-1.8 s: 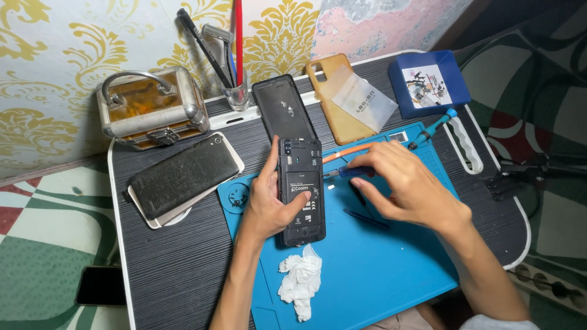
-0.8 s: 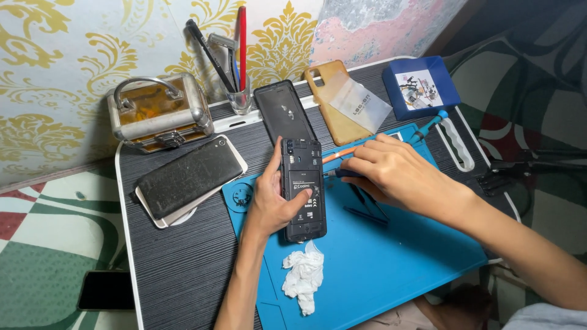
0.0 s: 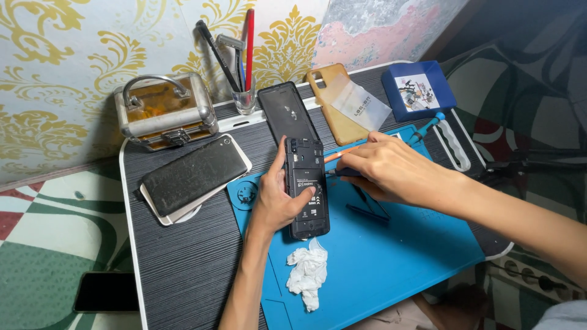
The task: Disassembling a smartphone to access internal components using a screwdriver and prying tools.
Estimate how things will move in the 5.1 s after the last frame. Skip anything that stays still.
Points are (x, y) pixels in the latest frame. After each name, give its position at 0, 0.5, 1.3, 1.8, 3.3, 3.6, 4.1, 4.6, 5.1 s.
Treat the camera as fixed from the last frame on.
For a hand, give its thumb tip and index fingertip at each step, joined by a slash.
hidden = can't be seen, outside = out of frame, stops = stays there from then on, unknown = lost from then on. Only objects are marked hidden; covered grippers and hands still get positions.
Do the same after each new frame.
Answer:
screwdriver with thick dark blue handle: (348, 171) (352, 163) (342, 169) (339, 170) (341, 171) (341, 170) (349, 164) (403, 121) (413, 133)
right hand: (345, 175)/(341, 171) (346, 168)/(348, 164) (345, 168)/(353, 169) (341, 168)/(348, 166) (347, 177)/(343, 168) (345, 176)/(344, 166) (354, 171)/(351, 159) (394, 124)/(393, 118) (402, 135)/(404, 138)

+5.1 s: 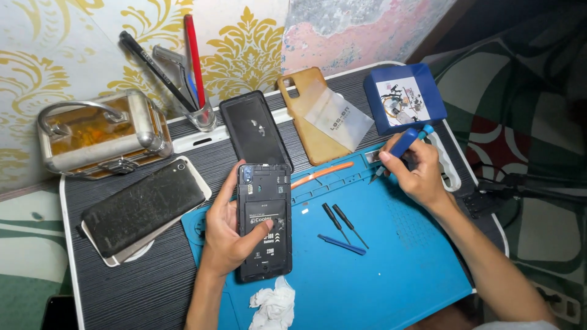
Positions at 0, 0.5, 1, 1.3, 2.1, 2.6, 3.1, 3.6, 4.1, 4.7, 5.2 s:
screwdriver with thick dark blue handle: (395, 152) (384, 155) (390, 153) (392, 153) (336, 220) (331, 223) stops
left hand: (272, 219)/(241, 161) (268, 222)/(239, 160) (266, 220)/(234, 158) (274, 226)/(237, 157) (282, 229)/(243, 159) (281, 227)/(242, 157) (281, 228)/(240, 158) (283, 230)/(251, 161) (291, 225)/(284, 212) stops
right hand: (382, 154)/(385, 158) (372, 154)/(373, 155) (380, 150)/(379, 151) (381, 153)/(380, 152) (327, 221)/(329, 218) (319, 223)/(322, 221) (315, 228)/(317, 226) (317, 226)/(318, 224) (320, 229)/(322, 226) (322, 228)/(325, 225) (322, 225)/(326, 223)

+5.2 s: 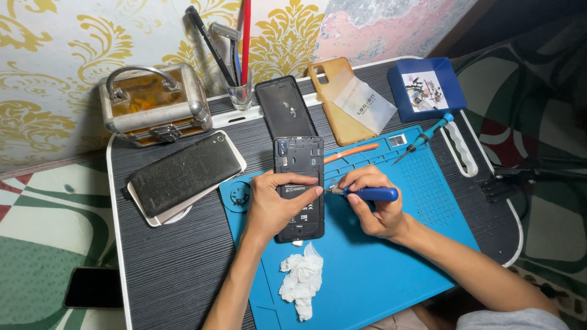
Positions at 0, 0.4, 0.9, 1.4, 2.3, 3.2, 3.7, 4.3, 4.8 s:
screwdriver with thick dark blue handle: (361, 193) (362, 192) (362, 192) (359, 192) (362, 192) (356, 183) (349, 181) (342, 188) (346, 188)
left hand: (320, 189)/(316, 176) (320, 189)/(316, 177) (321, 187)/(317, 175) (320, 188)/(317, 177) (322, 188)/(316, 179) (314, 187)/(317, 179) (310, 186)/(315, 179) stops
right hand: (350, 192)/(354, 190) (351, 193)/(354, 190) (349, 192)/(353, 190) (347, 192)/(351, 189) (351, 192)/(354, 189) (342, 187)/(354, 175) (347, 186)/(351, 165) (351, 199)/(338, 170) (339, 191)/(341, 185)

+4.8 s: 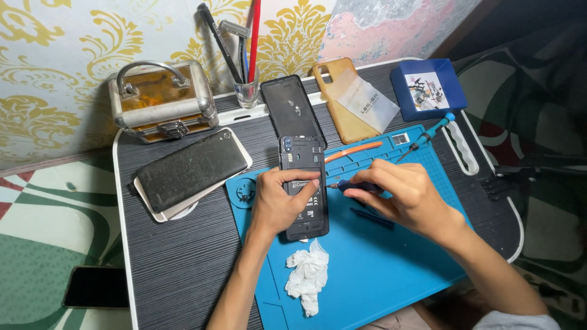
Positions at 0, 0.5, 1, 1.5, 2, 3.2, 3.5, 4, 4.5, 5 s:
right hand: (347, 189)/(350, 183) (361, 188)/(377, 184) (352, 186)/(372, 181) (353, 199)/(354, 178) (350, 187)/(357, 181) (346, 189)/(355, 183) (345, 201)/(347, 173) (350, 192)/(356, 189) (350, 191)/(355, 179) (346, 191)/(345, 182)

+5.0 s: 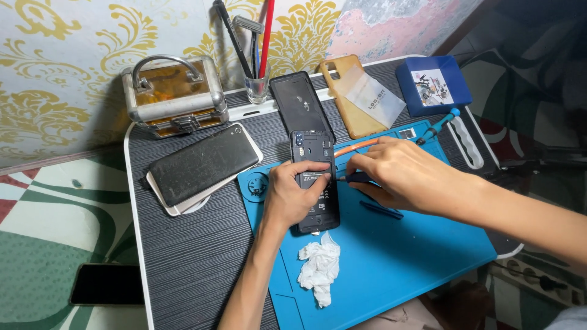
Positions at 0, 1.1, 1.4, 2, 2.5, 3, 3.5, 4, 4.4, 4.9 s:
screwdriver with thick dark blue handle: (360, 177) (364, 177) (364, 180) (364, 173) (363, 173) (370, 157) (382, 141) (368, 159) (370, 156) (373, 151)
right hand: (357, 184)/(357, 175) (362, 186)/(360, 167) (362, 190)/(358, 182) (363, 179)/(362, 169) (357, 178)/(360, 169) (359, 166)/(360, 156) (385, 129)/(377, 134) (362, 156)/(365, 154) (364, 152)/(365, 153) (383, 138)/(370, 142)

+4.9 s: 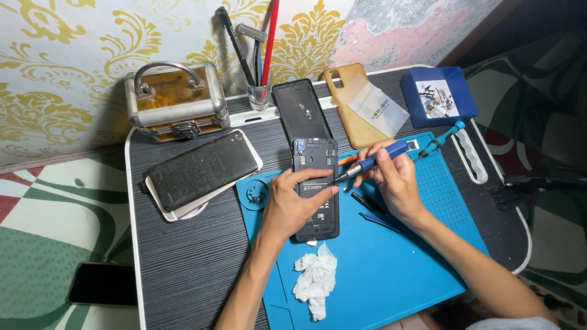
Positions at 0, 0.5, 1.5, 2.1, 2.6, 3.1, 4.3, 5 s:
screwdriver with thick dark blue handle: (372, 161) (368, 160) (376, 163) (376, 166) (373, 171) (375, 173) (372, 204) (369, 201)
right hand: (382, 149)/(370, 152) (377, 147)/(364, 151) (378, 157)/(370, 156) (374, 164)/(369, 162) (362, 175)/(366, 164) (365, 176)/(366, 168) (354, 205)/(362, 203) (357, 200)/(356, 197)

